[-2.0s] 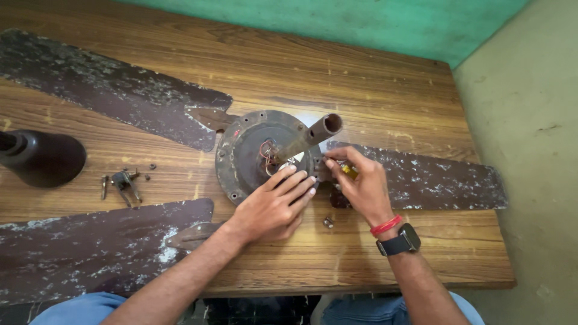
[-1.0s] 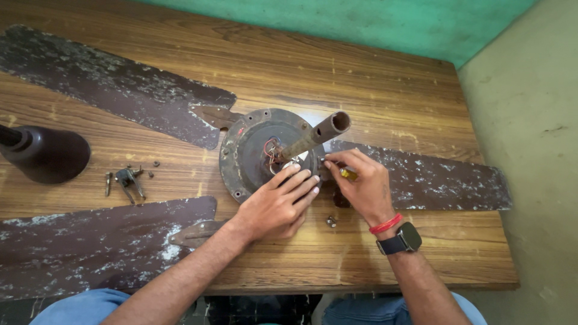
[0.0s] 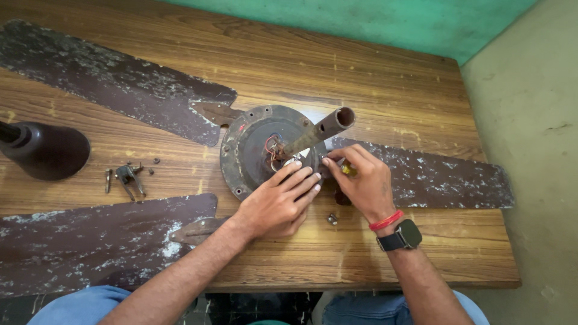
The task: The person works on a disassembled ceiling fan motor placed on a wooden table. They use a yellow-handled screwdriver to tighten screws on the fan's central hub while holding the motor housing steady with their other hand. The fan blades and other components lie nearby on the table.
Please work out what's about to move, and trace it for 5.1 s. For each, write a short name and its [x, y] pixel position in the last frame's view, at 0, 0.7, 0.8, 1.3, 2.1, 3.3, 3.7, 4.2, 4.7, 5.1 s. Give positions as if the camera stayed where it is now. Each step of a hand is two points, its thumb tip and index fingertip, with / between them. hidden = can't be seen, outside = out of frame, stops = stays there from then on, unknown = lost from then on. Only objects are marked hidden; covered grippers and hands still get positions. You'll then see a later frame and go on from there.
yellow-handled screwdriver: [347, 169] [366, 163] [365, 162] [351, 154] [348, 150] [345, 149] stops
right hand: [326, 162]/[332, 156] [374, 153]/[354, 126] [373, 153]/[362, 121] [364, 149]/[365, 121] [351, 153]/[363, 134] [351, 152]/[365, 134] [351, 154]/[360, 137] stops

